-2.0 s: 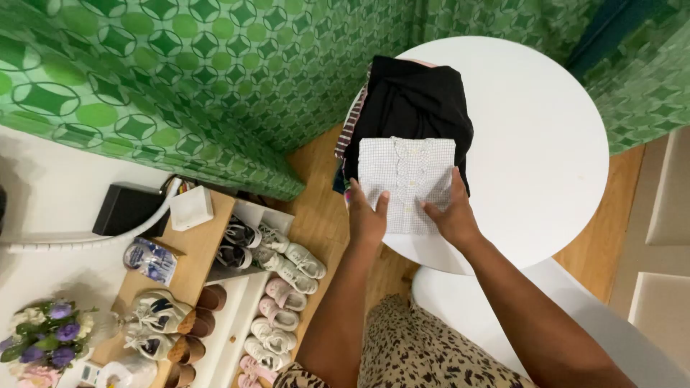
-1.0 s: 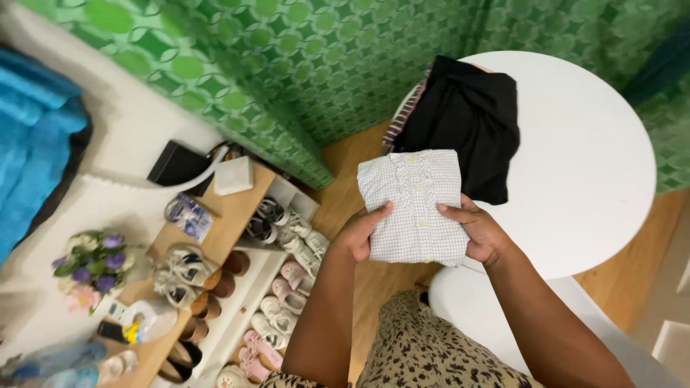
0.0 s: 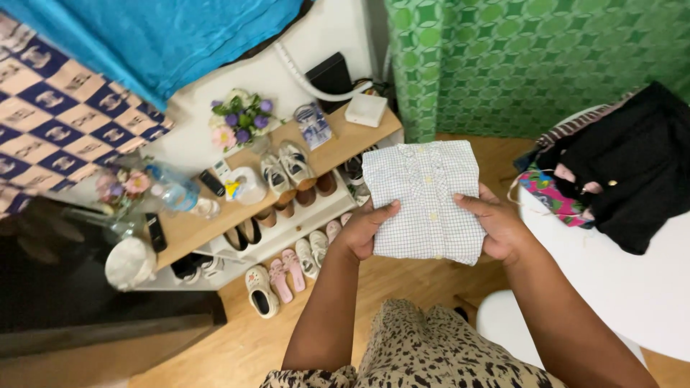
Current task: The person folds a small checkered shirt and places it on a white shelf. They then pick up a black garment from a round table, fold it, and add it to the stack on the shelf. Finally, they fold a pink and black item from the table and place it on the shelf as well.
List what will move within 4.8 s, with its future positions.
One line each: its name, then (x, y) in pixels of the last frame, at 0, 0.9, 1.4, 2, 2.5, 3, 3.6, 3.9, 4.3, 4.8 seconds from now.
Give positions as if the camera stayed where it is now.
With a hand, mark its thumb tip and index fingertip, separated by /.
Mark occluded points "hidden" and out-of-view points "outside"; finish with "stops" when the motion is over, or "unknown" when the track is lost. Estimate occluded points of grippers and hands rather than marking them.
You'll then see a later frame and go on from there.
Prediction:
folded white checkered shirt: (424, 200) (328, 251) (283, 301) outside outside outside outside outside outside outside
left hand: (398, 203)/(403, 191) (302, 269)/(307, 248) (259, 334)/(251, 308) outside outside outside outside outside outside outside
right hand: (457, 195)/(451, 184) (354, 230)/(344, 218) (299, 267)/(288, 257) (224, 371)/(219, 361) outside outside outside outside outside outside

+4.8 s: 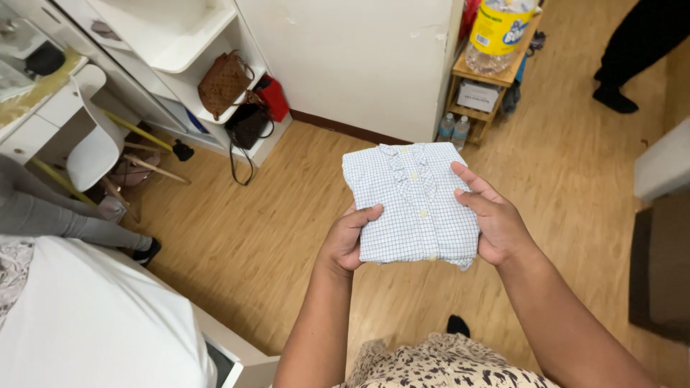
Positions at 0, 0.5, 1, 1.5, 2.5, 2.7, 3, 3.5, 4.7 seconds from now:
folded white checkered shirt: (413, 204) (401, 146) (401, 124) (398, 119) (392, 105) (391, 101) (387, 106) (383, 104) (382, 101)
left hand: (379, 208)/(391, 189) (370, 154)/(379, 141) (368, 133)/(378, 120) (367, 126)/(378, 117) (364, 114)/(373, 103) (363, 110)/(371, 100) (360, 119)/(368, 107) (357, 118)/(365, 106) (354, 113)/(363, 100)
right hand: (459, 192)/(449, 168) (444, 124)/(432, 106) (447, 103)/(437, 86) (443, 99)/(434, 85) (437, 88)/(430, 73) (435, 82)/(433, 67) (422, 84)/(416, 76) (417, 83)/(424, 65) (419, 84)/(411, 70)

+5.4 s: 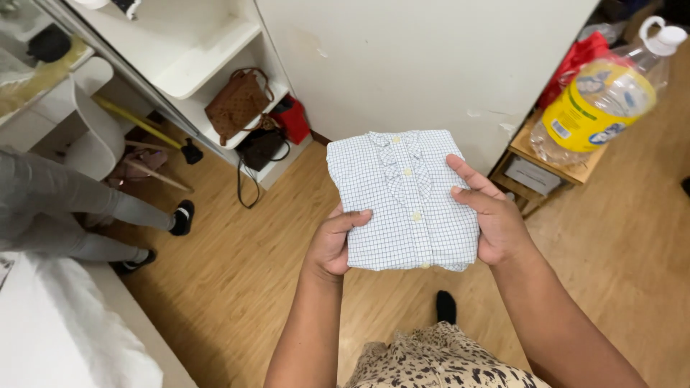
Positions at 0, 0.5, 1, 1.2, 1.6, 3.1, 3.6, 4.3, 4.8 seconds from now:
folded white checkered shirt: (404, 200) (356, 178) (355, 176) (349, 173) (359, 170) (342, 174) (347, 173) (215, 30) outside
left hand: (369, 214)/(380, 186) (325, 201)/(328, 173) (326, 194)/(328, 168) (319, 194)/(320, 168) (329, 192)/(331, 166) (313, 195)/(314, 167) (316, 195)/(318, 164) (175, 26)/(178, 11) outside
right hand: (454, 191)/(445, 162) (397, 155)/(382, 132) (392, 152)/(379, 130) (386, 151)/(373, 126) (398, 148)/(384, 122) (381, 151)/(369, 123) (387, 152)/(374, 120) outside outside

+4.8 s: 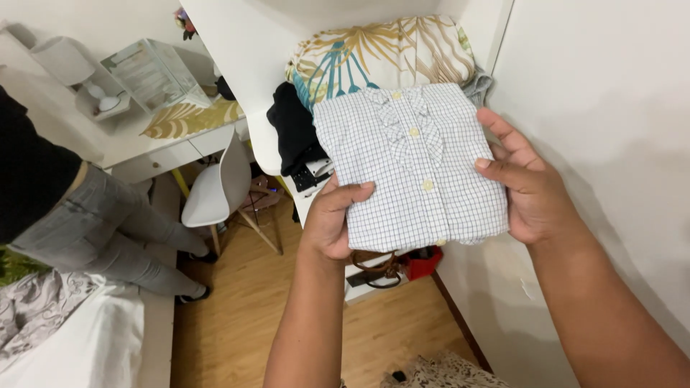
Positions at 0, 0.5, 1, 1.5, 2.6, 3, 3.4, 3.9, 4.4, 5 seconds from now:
folded white checkered shirt: (413, 167) (375, 76) (354, 76) (352, 84) (354, 86) (354, 86) (354, 86) (354, 86) hidden hidden
left hand: (370, 188)/(380, 152) (326, 93)/(331, 57) (312, 79)/(280, 60) (337, 43)/(323, 10) (407, 141)/(403, 97) (472, 208)/(476, 158) (554, 277)/(566, 217) outside outside unknown
right hand: (478, 165)/(475, 117) (425, 72)/(429, 18) (391, 55)/(393, 20) (345, 44)/(339, 13) (422, 141)/(432, 98) (489, 206)/(511, 166) (554, 284)/(587, 235) outside outside unknown

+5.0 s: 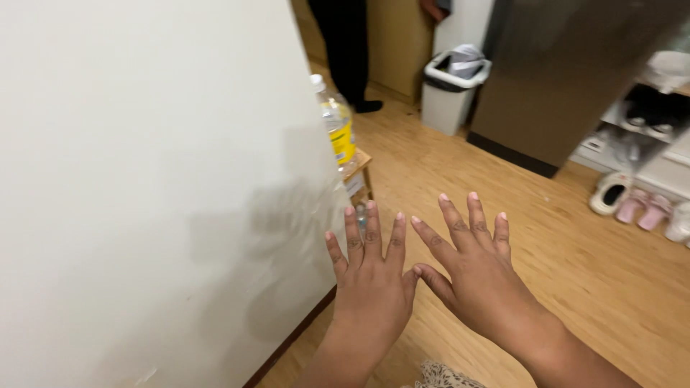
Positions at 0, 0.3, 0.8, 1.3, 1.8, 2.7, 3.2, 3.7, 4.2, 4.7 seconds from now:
left hand: (417, 268)/(397, 217) (478, 274)/(469, 213) (545, 313)/(560, 247) outside/(688, 351) outside outside outside outside outside outside
right hand: (418, 270)/(412, 218) (480, 274)/(486, 219) (553, 316)/(586, 263) outside outside outside outside outside outside outside

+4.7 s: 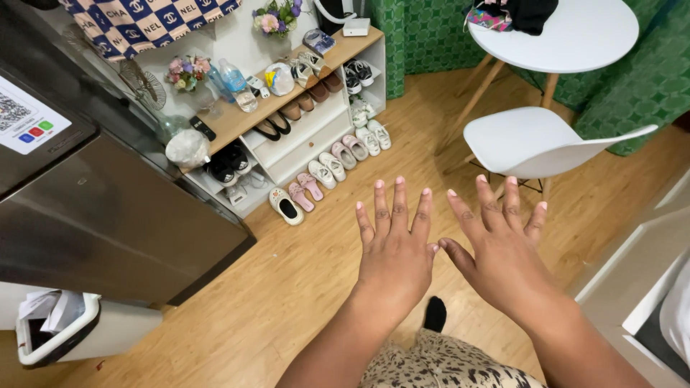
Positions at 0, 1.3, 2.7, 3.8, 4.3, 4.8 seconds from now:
left hand: (436, 245)/(425, 191) (521, 122)/(520, 67) (460, 50)/(468, 4) (478, 9)/outside outside outside
right hand: (444, 245)/(454, 195) (525, 121)/(535, 78) (464, 54)/(481, 21) (478, 4)/outside outside outside

